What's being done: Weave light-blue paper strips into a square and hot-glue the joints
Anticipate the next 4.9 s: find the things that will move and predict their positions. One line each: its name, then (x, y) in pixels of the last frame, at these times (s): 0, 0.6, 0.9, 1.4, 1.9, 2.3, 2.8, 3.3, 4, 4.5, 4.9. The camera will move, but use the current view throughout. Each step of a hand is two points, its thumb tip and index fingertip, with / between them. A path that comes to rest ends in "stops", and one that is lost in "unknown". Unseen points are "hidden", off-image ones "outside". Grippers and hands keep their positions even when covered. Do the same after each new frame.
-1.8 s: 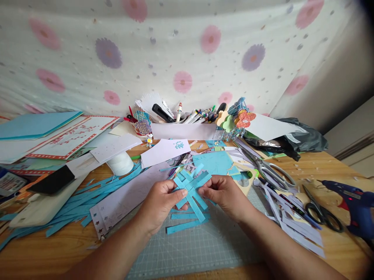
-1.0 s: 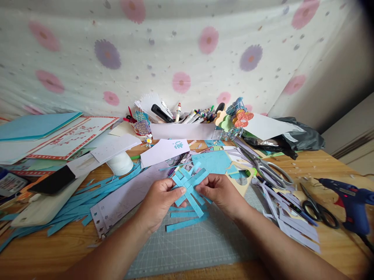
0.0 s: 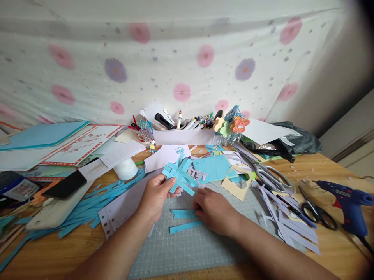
woven light-blue paper lattice: (179, 174) (180, 178) (184, 180) (185, 184) (187, 182) (186, 183) (186, 184) (187, 183) stops
light-blue paper strip: (187, 212) (198, 173) (202, 171) (202, 170) (203, 172) (202, 170) (202, 170) (200, 174) (201, 172) (195, 177) (197, 181)
left hand: (179, 178)/(176, 181) (181, 181)/(179, 184) (183, 185)/(183, 186) (184, 189)/(184, 193) (184, 187)/(184, 193) (181, 189)/(181, 193) (180, 188)/(181, 192) (183, 189)/(184, 190) (186, 188)/(186, 189) stops
right hand: (199, 212)/(197, 213) (202, 181)/(206, 186) (203, 174)/(208, 183) (204, 174)/(210, 183) (205, 175)/(209, 182) (206, 173)/(209, 181) (207, 174)/(210, 181) (206, 175)/(209, 182) (210, 175)/(209, 178) (199, 182)/(202, 185) (199, 184)/(203, 187)

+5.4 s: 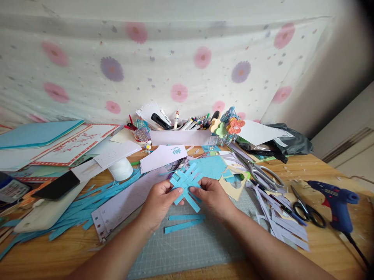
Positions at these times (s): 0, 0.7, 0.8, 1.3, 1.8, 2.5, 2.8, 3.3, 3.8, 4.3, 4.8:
woven light-blue paper lattice: (185, 182) (186, 181) (186, 181) (187, 185) (185, 182) (183, 189) (184, 193) (188, 198) (188, 199) (188, 190) (190, 186)
left hand: (185, 188)/(185, 188) (186, 189)/(187, 188) (187, 189)/(186, 187) (187, 190)/(186, 189) (184, 185)/(181, 188) (179, 183)/(176, 178) (180, 185)/(177, 180) (186, 190)/(181, 186) (187, 191)/(181, 188) (188, 191)/(182, 180) (189, 197)/(185, 198)
right hand: (190, 186)/(195, 193) (191, 186)/(197, 192) (191, 186)/(196, 192) (188, 190)/(188, 189) (191, 186)/(197, 188) (190, 190)/(194, 193) (189, 189)/(195, 194) (192, 184)/(198, 191) (193, 183)/(201, 192) (196, 178)/(202, 186) (200, 174)/(200, 167)

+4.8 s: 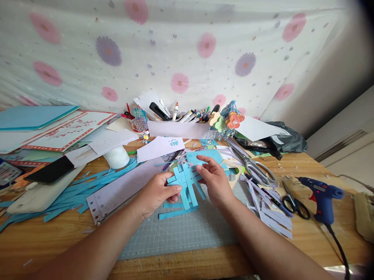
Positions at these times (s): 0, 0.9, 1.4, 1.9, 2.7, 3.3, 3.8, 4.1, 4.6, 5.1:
woven light-blue paper lattice: (185, 177) (183, 175) (179, 177) (179, 179) (179, 178) (180, 170) (179, 171) (178, 171) (182, 172) (211, 195)
left hand: (184, 187)/(180, 187) (176, 171)/(175, 172) (169, 167)/(168, 176) (173, 169)/(173, 176) (174, 169)/(173, 173) (177, 172)/(171, 167) (177, 174)/(172, 167) (177, 174)/(172, 168) (182, 178)/(174, 169) (178, 208)/(180, 204)
right hand: (196, 165)/(196, 159) (195, 168)/(199, 167) (189, 173)/(190, 172) (190, 173)/(191, 175) (188, 173)/(190, 171) (189, 176)/(194, 163) (182, 183)/(188, 166) (181, 183)/(187, 165) (187, 177)/(191, 161) (220, 196)/(221, 181)

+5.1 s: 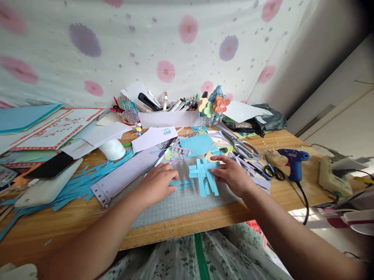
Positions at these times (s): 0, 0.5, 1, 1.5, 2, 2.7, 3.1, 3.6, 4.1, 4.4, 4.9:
woven light-blue paper lattice: (203, 171) (199, 173) (167, 152) (164, 152) (164, 151) (171, 151) (165, 148) stops
light-blue paper strip: (181, 183) (181, 183) (181, 183) (170, 184) (177, 153) (177, 161) (178, 160) (173, 158) stops
left hand: (176, 186)/(177, 183) (176, 177)/(176, 180) (164, 153)/(163, 151) (161, 152)/(160, 153) (161, 150)/(161, 152) (169, 154)/(171, 153) (166, 153)/(165, 150) (162, 153)/(160, 151) (163, 152)/(161, 150) stops
right hand: (210, 170)/(212, 159) (206, 173)/(208, 164) (186, 159)/(185, 157) (183, 180)/(181, 181) (186, 158)/(188, 161) (183, 158)/(189, 158) (183, 160)/(188, 162) (180, 158)/(187, 161) (183, 160)/(184, 162) (184, 162)/(180, 160) (185, 161)/(181, 160)

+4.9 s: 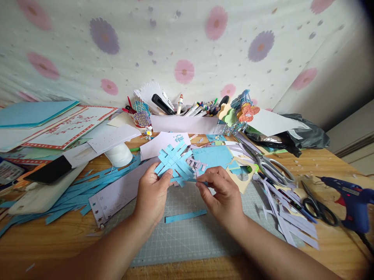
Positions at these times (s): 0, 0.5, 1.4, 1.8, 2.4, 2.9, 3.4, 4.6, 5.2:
woven light-blue paper lattice: (174, 161) (179, 164) (177, 160) (178, 160) (187, 169) (187, 171) (188, 170) (189, 176) (188, 175)
left hand: (176, 168)/(173, 160) (177, 170)/(175, 163) (178, 168)/(175, 163) (178, 168)/(173, 167) (185, 174)/(184, 167) (187, 177)/(187, 170) (189, 180)/(187, 172) (188, 177)/(189, 169) (189, 175)/(188, 171)
right hand: (202, 183)/(197, 182) (200, 178)/(198, 177) (202, 170)/(206, 176) (202, 171)/(205, 176) (201, 171)/(207, 175) (201, 171)/(209, 174) (203, 173)/(205, 162) (201, 174)/(207, 178) (201, 172)/(205, 174)

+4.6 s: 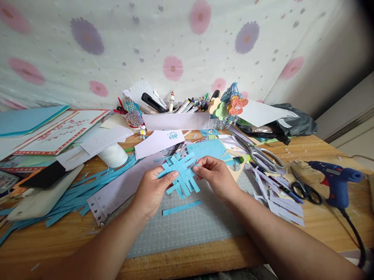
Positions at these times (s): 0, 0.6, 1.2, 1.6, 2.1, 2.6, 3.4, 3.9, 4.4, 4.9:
woven light-blue paper lattice: (181, 170) (180, 170) (179, 168) (179, 166) (180, 168) (179, 168) (186, 173) (186, 183) (186, 184) (187, 188)
left hand: (180, 171)/(181, 164) (181, 169)/(181, 165) (178, 167)/(179, 164) (181, 171)/(180, 167) (181, 176)/(177, 178) (181, 178)/(178, 178) (186, 179)/(185, 176) (184, 175)/(182, 178) (184, 176)/(180, 181) (187, 178)/(182, 182)

